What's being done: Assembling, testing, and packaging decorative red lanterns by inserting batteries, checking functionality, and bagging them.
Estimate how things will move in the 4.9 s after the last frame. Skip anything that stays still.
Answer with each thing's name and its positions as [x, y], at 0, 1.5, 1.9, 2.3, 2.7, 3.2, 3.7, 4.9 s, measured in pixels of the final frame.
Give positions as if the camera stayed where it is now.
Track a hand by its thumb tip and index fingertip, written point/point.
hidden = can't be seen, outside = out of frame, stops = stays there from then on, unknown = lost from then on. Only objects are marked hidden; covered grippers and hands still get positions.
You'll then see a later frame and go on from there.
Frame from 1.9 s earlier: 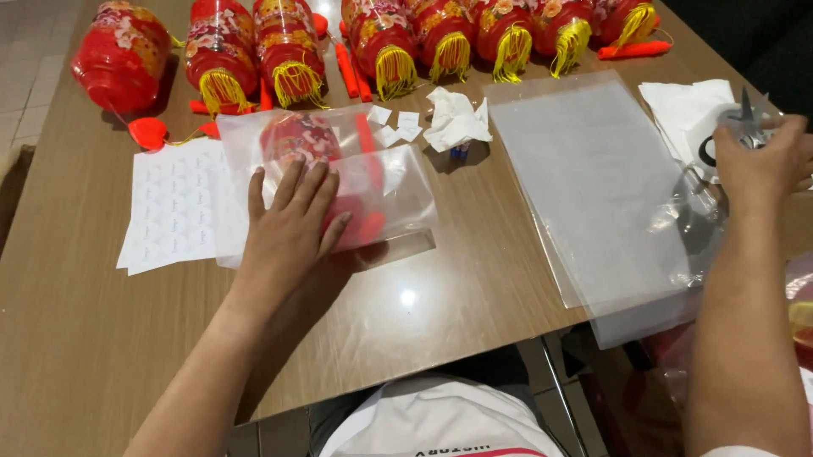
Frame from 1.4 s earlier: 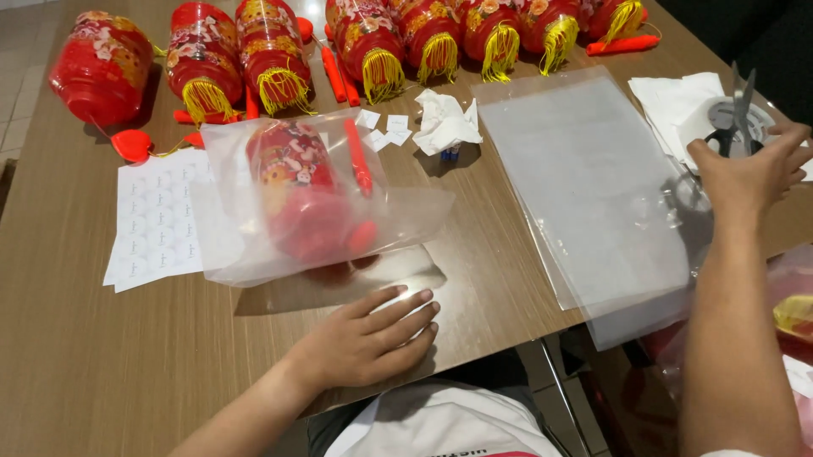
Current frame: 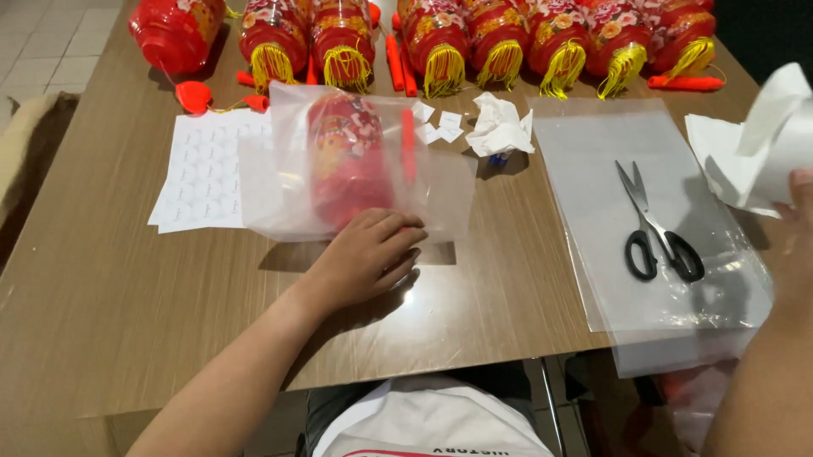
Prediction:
roll of clear tape: [785, 163] [519, 229] [518, 229] [518, 229] [518, 229] [518, 229] [508, 227] [395, 314]
white tissue sheet: [766, 127] [384, 295] [434, 316] [630, 193] [750, 163] [737, 147] [653, 182] [653, 182]
left hand: [418, 257]/[425, 238] [371, 233]/[379, 218] [432, 307]/[445, 291] [421, 292]/[414, 261] [422, 292]/[425, 273] [435, 314]/[429, 306] [414, 267]/[418, 249] [399, 259]/[394, 260]
right hand: [782, 181]/[799, 166] [500, 260]/[514, 244] [498, 297]/[471, 256] [690, 179]/[712, 167] outside [716, 159]/[726, 164] [482, 257]/[497, 235] [420, 326]/[429, 310]

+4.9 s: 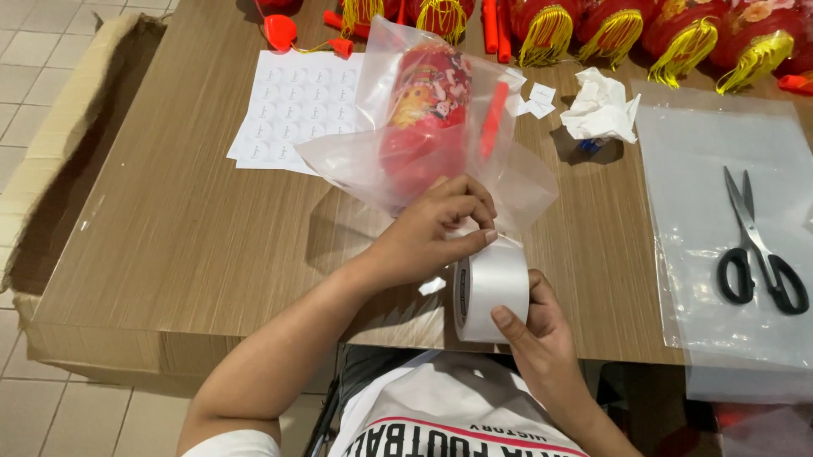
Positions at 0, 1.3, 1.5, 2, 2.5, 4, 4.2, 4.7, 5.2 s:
black-handled scissors: [753, 241] [735, 282] [690, 300] [617, 265] [602, 260] [617, 263] [618, 265] [595, 273] [621, 273]
roll of clear tape: [490, 292] [496, 289] [497, 289] [495, 290] [496, 293] [495, 295] [495, 295] [496, 297] [495, 309]
left hand: [496, 235]/[488, 235] [500, 220]/[504, 226] [499, 216]/[504, 225] [496, 217]/[506, 228] [495, 222]/[508, 231] [494, 222]/[505, 233] [496, 223]/[506, 233] [494, 220]/[512, 214] [498, 267]/[492, 152]
right hand: [501, 307]/[508, 292] [743, 332]/[726, 300] [682, 355]/[720, 282] [617, 318]/[636, 251] [616, 310]/[622, 248] [645, 294]/[630, 251] [638, 299]/[629, 258] [596, 326]/[614, 262] [606, 336]/[664, 249]

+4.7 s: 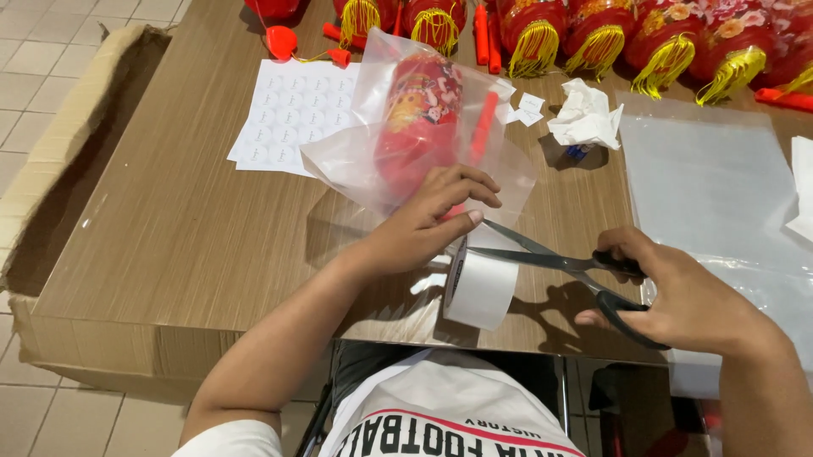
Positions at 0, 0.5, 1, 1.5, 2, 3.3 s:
black-handled scissors: [578, 268] [602, 268] [605, 237] [593, 234] [600, 239] [600, 239]
left hand: [481, 214]/[498, 210] [485, 259]/[479, 151] [482, 271]/[485, 156] [483, 250]/[486, 158] [481, 233]/[484, 156] [485, 265]/[497, 251]
right hand: [581, 320]/[598, 260] [590, 330]/[644, 245] [613, 275]/[638, 243] [600, 259]/[607, 238] [463, 324]/[456, 305] [472, 306]/[473, 297]

